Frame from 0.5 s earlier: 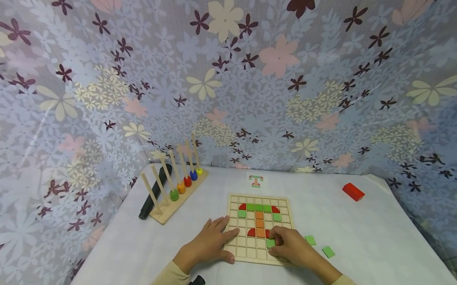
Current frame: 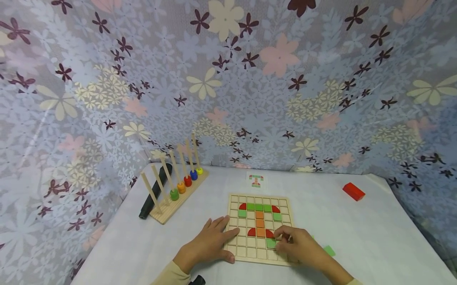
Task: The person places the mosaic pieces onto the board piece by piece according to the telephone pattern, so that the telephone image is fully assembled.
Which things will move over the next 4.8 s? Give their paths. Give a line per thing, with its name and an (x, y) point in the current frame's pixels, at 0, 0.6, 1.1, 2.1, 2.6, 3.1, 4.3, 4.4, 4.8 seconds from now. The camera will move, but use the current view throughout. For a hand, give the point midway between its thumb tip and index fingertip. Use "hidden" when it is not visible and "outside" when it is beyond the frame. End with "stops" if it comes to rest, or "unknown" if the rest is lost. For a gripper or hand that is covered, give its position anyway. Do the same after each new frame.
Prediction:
green square mosaic tile: (329, 251) (329, 251) (329, 252) (334, 237) (312, 228) (283, 228) (261, 242) stops
right hand: (280, 240) (334, 244) (332, 251) (331, 232) (312, 225) (287, 227) (266, 243) stops

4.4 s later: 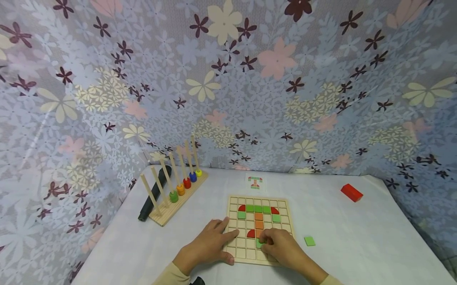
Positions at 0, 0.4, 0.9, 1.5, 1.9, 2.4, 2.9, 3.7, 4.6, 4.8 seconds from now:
green square mosaic tile: (309, 241) (309, 241) (309, 241) (309, 241) (309, 241) (315, 227) (307, 217) (261, 225) (251, 242) (251, 243)
right hand: (266, 245) (265, 246) (303, 225) (310, 233) (313, 239) (315, 225) (308, 215) (265, 224) (256, 242) (256, 242)

